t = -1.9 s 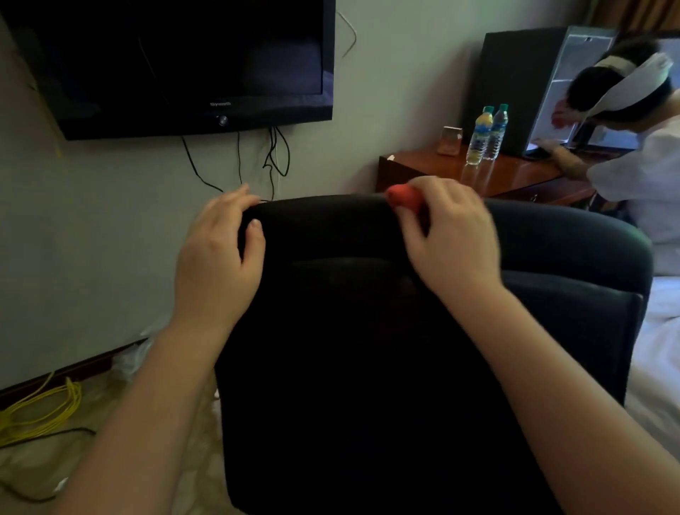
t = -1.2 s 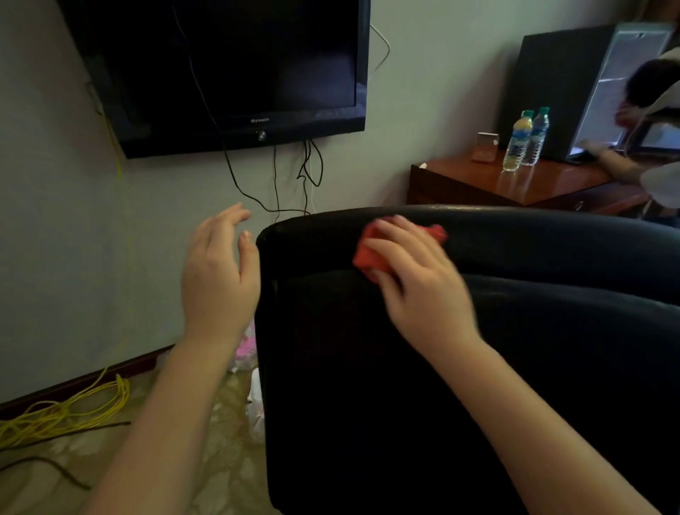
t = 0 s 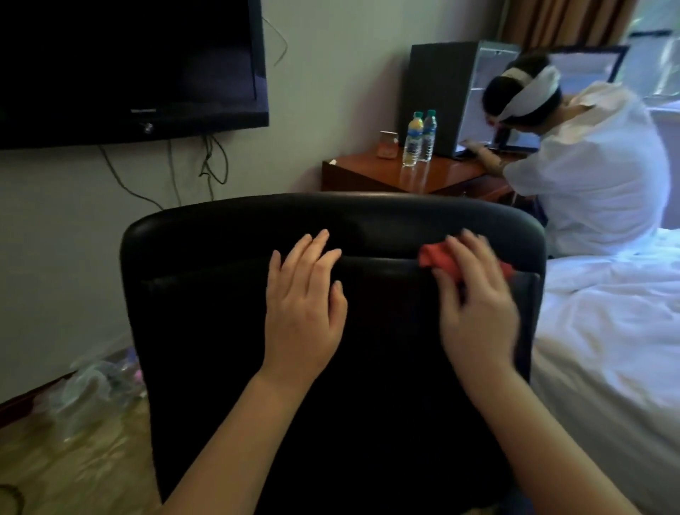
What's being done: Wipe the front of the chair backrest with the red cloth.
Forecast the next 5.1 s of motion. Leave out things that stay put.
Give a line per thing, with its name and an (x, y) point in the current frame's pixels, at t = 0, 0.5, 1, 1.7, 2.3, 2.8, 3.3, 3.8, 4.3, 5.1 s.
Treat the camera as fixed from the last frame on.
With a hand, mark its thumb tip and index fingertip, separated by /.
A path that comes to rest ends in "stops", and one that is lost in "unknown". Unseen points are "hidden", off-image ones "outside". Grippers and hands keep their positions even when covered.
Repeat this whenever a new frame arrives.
red cloth: (455, 262) (512, 273) (529, 281) (534, 237) (544, 370) (519, 490) outside outside outside outside
left hand: (333, 280)/(332, 249) (411, 285)/(412, 247) (459, 332)/(460, 285) (465, 334)/(467, 288) (466, 330)/(467, 283) (456, 379)/(457, 336) outside/(369, 479) outside outside outside
right hand: (442, 270)/(450, 240) (520, 288)/(525, 266) (537, 291)/(540, 267) (544, 243)/(545, 219) (558, 390)/(549, 363) (519, 509)/(528, 473) outside outside outside outside

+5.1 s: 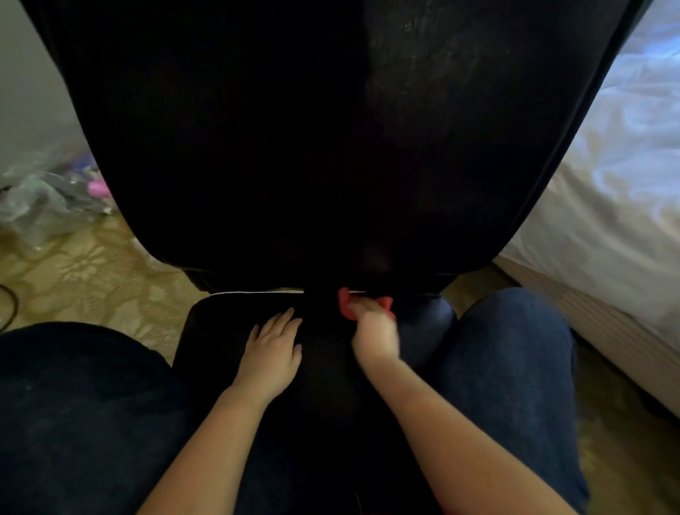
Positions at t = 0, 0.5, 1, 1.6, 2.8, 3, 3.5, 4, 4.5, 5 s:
red cloth: (359, 305) (427, 301) (344, 302) (195, 311) (354, 315) (295, 355) (257, 313) (152, 256) (177, 283) (151, 269)
left hand: (299, 340)/(299, 310) (291, 337)/(289, 307) (226, 347)/(204, 325) (174, 351)/(164, 332) (239, 333)/(239, 313) (236, 332)/(237, 310) (262, 319)/(254, 308) (162, 272)/(163, 275) (184, 282)/(191, 285) (150, 269)/(154, 261)
right hand: (360, 320)/(348, 297) (423, 307)/(422, 297) (340, 320)/(335, 295) (203, 327)/(182, 312) (360, 328)/(345, 293) (311, 361)/(283, 337) (266, 330)/(259, 312) (279, 343)/(270, 316) (281, 348)/(269, 329) (268, 327)/(255, 306)

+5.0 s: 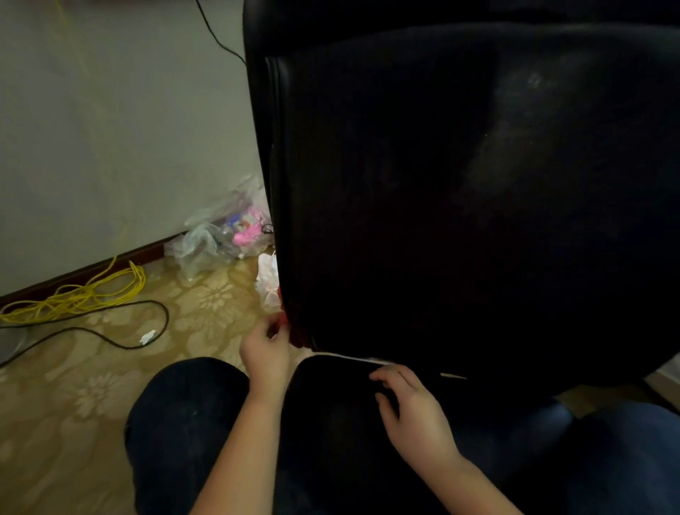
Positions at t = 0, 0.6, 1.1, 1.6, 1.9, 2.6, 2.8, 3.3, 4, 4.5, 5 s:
red cloth: (286, 322) (315, 211) (476, 152) (573, 44) (449, 70) outside outside (399, 84) (494, 20) (384, 0) outside
left hand: (285, 321)/(289, 314) (293, 232)/(297, 220) (459, 172)/(471, 144) (376, 103)/(387, 70) (295, 98)/(307, 66) (231, 127)/(235, 101) (203, 125)/(204, 97) (274, 91)/(281, 58) (386, 42)/(389, 3) outside outside
right hand: (376, 397)/(367, 373) (427, 336)/(417, 313) (490, 233)/(527, 164) (592, 57)/outside (440, 65)/(432, 8) outside (320, 6)/outside (391, 89)/(356, 68) (485, 42)/outside outside outside

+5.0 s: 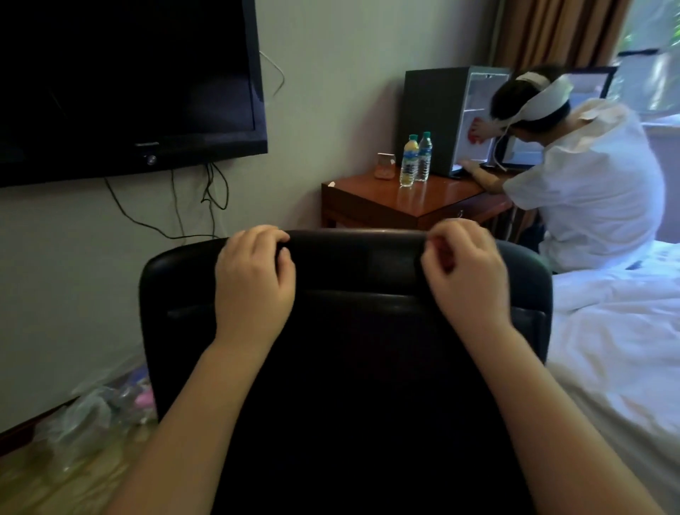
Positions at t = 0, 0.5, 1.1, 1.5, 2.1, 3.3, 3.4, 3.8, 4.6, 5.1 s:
red cloth: (444, 253) (433, 275) (562, 339) (532, 397) (553, 454) outside outside outside outside outside
left hand: (280, 248)/(282, 239) (337, 259)/(317, 230) (462, 342)/(453, 300) (461, 341)/(453, 298) (465, 342)/(459, 299) (482, 461)/(487, 419) (485, 460)/(491, 417) (485, 462)/(488, 420) (494, 469)/(509, 433) (502, 475)/(515, 434)
right hand: (433, 247)/(434, 239) (429, 279)/(428, 256) (554, 346)/(572, 317) (530, 410)/(533, 391) (532, 457)/(549, 441) outside outside outside outside outside

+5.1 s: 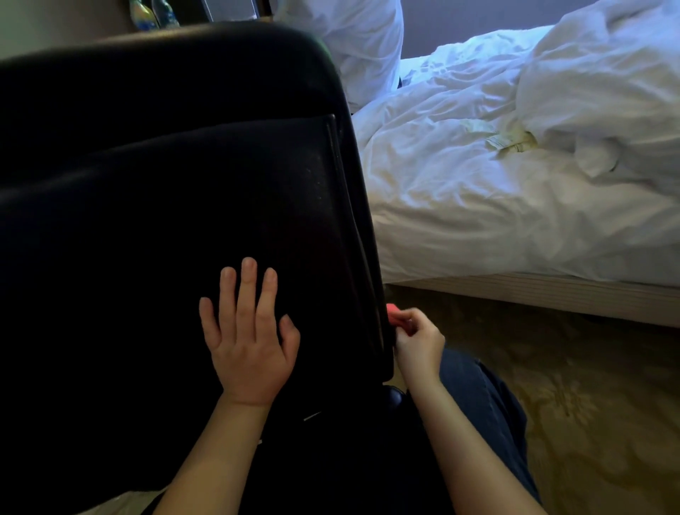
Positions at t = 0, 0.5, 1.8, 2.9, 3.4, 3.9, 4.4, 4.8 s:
red cloth: (394, 315) (390, 264) (195, 232) outside (27, 420) outside (18, 469) outside
left hand: (278, 307)/(261, 266) (281, 307)/(265, 265) (8, 321)/outside outside outside outside outside outside
right hand: (398, 328)/(388, 317) (392, 275)/(383, 262) (185, 245)/(145, 216) outside (1, 487)/outside outside outside outside

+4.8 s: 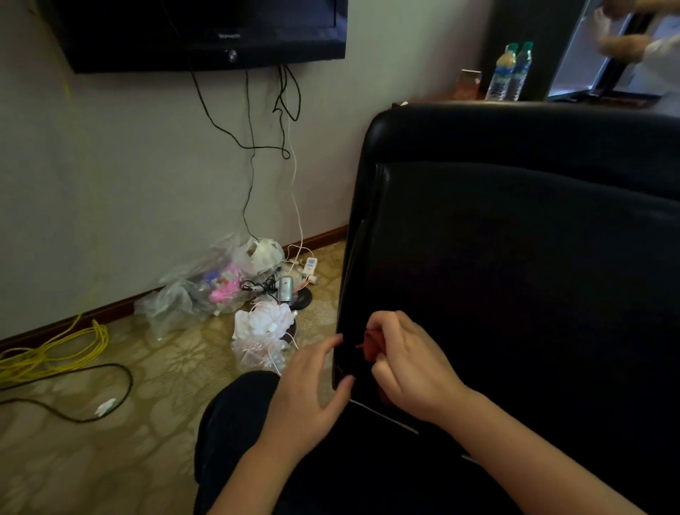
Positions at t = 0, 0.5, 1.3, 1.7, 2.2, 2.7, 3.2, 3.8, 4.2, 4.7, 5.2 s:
red cloth: (373, 345) (360, 408) (284, 362) (277, 395) (277, 385) (280, 392) (290, 410) (291, 412) (319, 424) (411, 444) (417, 448)
left hand: (352, 375)/(343, 337) (347, 405)/(343, 400) (273, 372)/(272, 368) (269, 389)/(260, 393) (290, 402)/(283, 375) (283, 401)/(277, 394) (293, 414)/(299, 407) (297, 415)/(299, 403) (319, 437)/(322, 420) (434, 494)/(432, 481) (429, 495)/(434, 472)
right hand: (373, 353)/(365, 324) (350, 396)/(345, 378) (353, 355)/(346, 346) (355, 394)/(345, 383) (350, 393)/(341, 386) (348, 391)/(341, 385) (344, 398)/(337, 393) (356, 439)/(348, 433) (390, 472)/(382, 461) (440, 472)/(433, 461) (453, 474)/(446, 462)

